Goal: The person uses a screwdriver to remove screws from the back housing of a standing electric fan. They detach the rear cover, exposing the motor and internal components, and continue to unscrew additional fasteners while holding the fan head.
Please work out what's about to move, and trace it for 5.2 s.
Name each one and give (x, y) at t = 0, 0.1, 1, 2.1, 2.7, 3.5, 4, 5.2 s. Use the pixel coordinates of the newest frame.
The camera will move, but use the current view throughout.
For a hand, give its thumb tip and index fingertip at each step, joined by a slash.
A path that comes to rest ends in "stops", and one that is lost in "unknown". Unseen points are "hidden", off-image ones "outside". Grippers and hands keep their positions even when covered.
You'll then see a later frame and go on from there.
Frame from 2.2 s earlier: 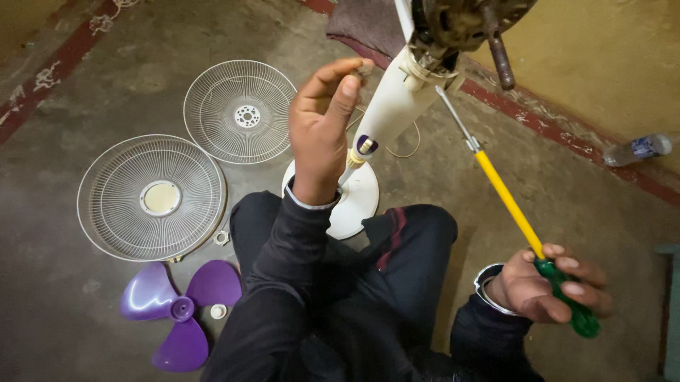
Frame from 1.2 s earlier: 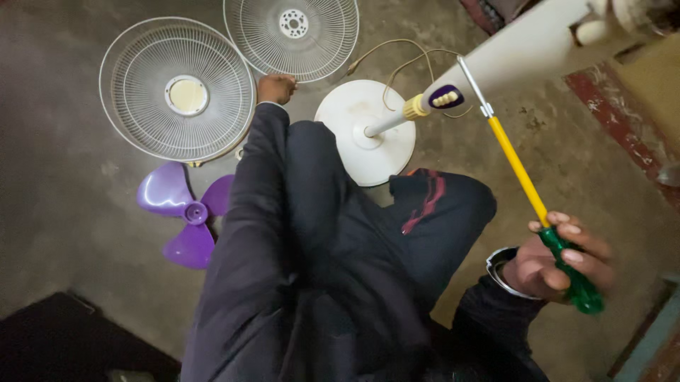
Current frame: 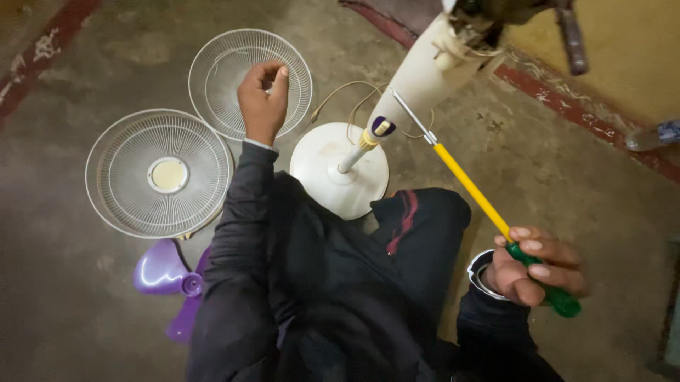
screwdriver with green handle and yellow shaft: (486, 206) (490, 207) (499, 213) (450, 191) (406, 189) (420, 192) (432, 187) (508, 137)
left hand: (285, 69)/(281, 69) (291, 65)/(288, 63) (384, 94)/(381, 91) (359, 79)/(366, 73) (399, 88)/(407, 72) (436, 124)/(443, 116) (446, 84)/(438, 46) outside
right hand: (529, 293)/(540, 267) (533, 298)/(543, 268) (541, 303)/(551, 276) (494, 282)/(490, 213) (407, 251)/(398, 225) (424, 250)/(403, 226) (435, 243)/(418, 218) (511, 213)/(533, 191)

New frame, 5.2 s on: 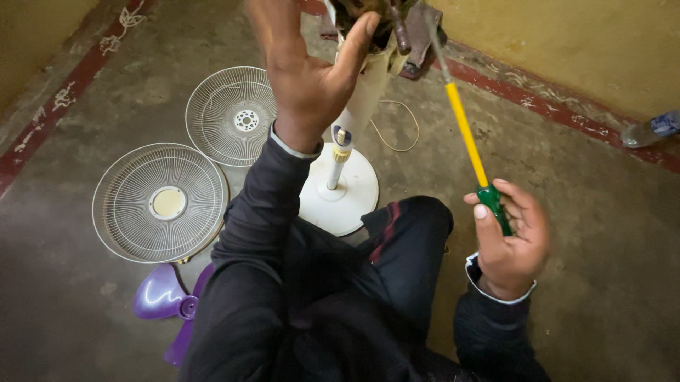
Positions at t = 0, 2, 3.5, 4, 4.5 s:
screwdriver with green handle and yellow shaft: (467, 136) (495, 150) (500, 143) (512, 150) (513, 167)
white pedestal fan with exposed motor: (363, 95) hidden (356, 95) (354, 96) (328, 134)
right hand: (480, 208)/(499, 185) (520, 213)/(534, 204) (519, 223)/(557, 227) (532, 240)/(598, 246) (532, 284)/(639, 287)

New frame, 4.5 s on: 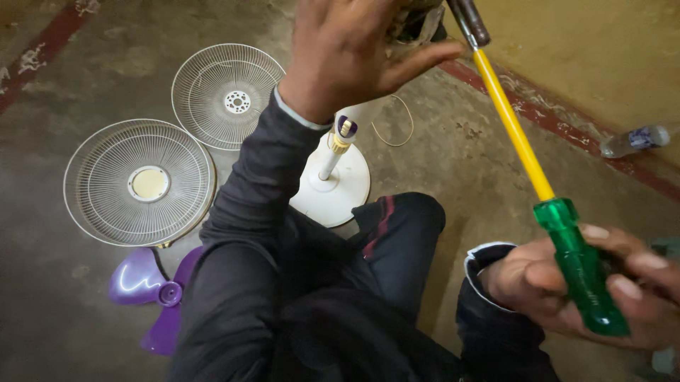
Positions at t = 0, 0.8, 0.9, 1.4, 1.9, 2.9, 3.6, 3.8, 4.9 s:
screwdriver with green handle and yellow shaft: (528, 159) (515, 177) (509, 178) (508, 180) (502, 181) (465, 180) (448, 169) (435, 170) (460, 173)
white pedestal fan with exposed motor: (348, 115) (364, 111) (366, 111) (377, 108) (380, 103) (384, 96) (381, 97) stops
right hand: (544, 275)/(645, 279) (537, 293)/(647, 332) (517, 290)/(625, 349) (515, 299)/(616, 360) (490, 298)/(541, 370) (436, 298)/(500, 370) (403, 271)/(431, 341) (391, 270)/(424, 345) (436, 282)/outside

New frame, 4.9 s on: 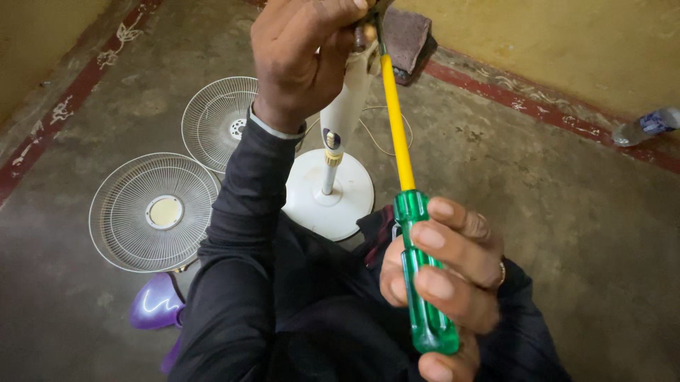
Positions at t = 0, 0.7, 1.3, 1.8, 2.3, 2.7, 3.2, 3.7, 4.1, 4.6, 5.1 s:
screwdriver with green handle and yellow shaft: (406, 175) (432, 178) (455, 161) (464, 155) (452, 157) (451, 161) (502, 167) (500, 131) (495, 133) (504, 126) (514, 122)
white pedestal fan with exposed motor: (342, 111) (334, 95) (334, 95) (334, 95) (334, 95) (334, 95) (334, 95) (334, 95) (334, 95) (321, 163) (327, 158)
left hand: (348, 18)/(356, 11) (412, 154)/(441, 138) (449, 172)/(472, 155) (460, 161)/(487, 149) (449, 165)/(466, 162) (454, 168)/(464, 171) (504, 174)/(517, 175) (513, 120)/(513, 130) (446, 123)/(456, 121) (395, 27)/(393, 6) (393, 24)/(398, 16)
right hand: (395, 280)/outside (440, 288)/(471, 343) (498, 286)/(580, 325) (503, 271)/(563, 303) (490, 254)/(563, 265) (486, 263)/(548, 277) (534, 295)/(609, 296) (536, 258)/(607, 259) (511, 251)/(639, 285) (537, 230)/(662, 289) (547, 227)/(664, 292)

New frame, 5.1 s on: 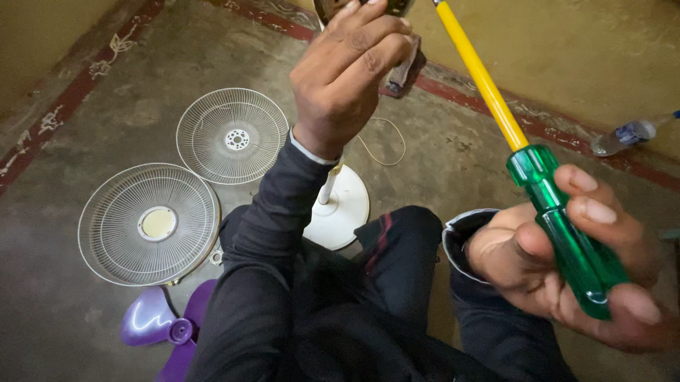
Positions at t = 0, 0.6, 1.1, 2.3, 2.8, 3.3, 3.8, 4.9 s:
screwdriver with green handle and yellow shaft: (513, 136) (493, 133) (520, 136) (542, 96) (500, 132) (527, 112) (522, 123) (518, 122)
white pedestal fan with exposed motor: (334, 170) (336, 167) (338, 166) (349, 133) (345, 135) (338, 167) hidden (357, 116)
left hand: (397, 43)/(403, 37) (396, 37)/(399, 32) (387, 38)/(395, 41) (381, 32)/(392, 36) (378, 37)/(391, 42) (394, 44)/(410, 27) unknown
right hand: (546, 235)/(659, 293) (495, 239)/(533, 282) (529, 225)/(618, 256) (560, 205)/(558, 178) (520, 237)/(588, 269) (567, 205)/(620, 194) (553, 180)/(577, 160) (544, 190)/(555, 152)

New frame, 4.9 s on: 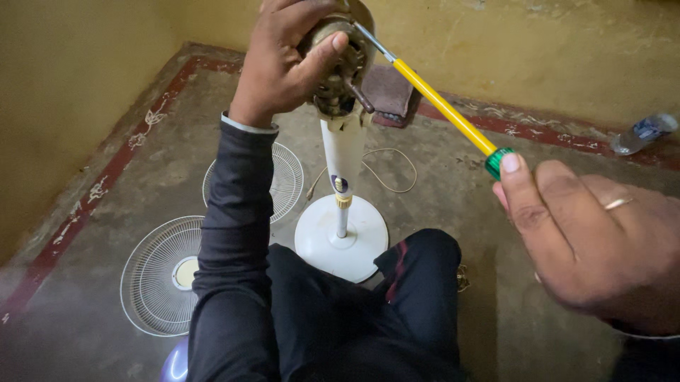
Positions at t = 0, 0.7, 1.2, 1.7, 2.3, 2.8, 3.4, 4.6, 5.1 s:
screwdriver with green handle and yellow shaft: (473, 135) (480, 127) (483, 130) (493, 128) (491, 125) (470, 138) (488, 117) (482, 116) (472, 122)
left hand: (341, 40)/(337, 10) (347, 41)/(339, 11) (347, 52)/(343, 20) stops
right hand: (511, 191)/(509, 156) (518, 190)/(537, 132) (527, 187)/(534, 154) (527, 178)/(545, 114) (529, 187)/(537, 151) (507, 203)/(508, 144) (532, 175)/(531, 125) (522, 168)/(517, 122) (515, 170)/(506, 135)

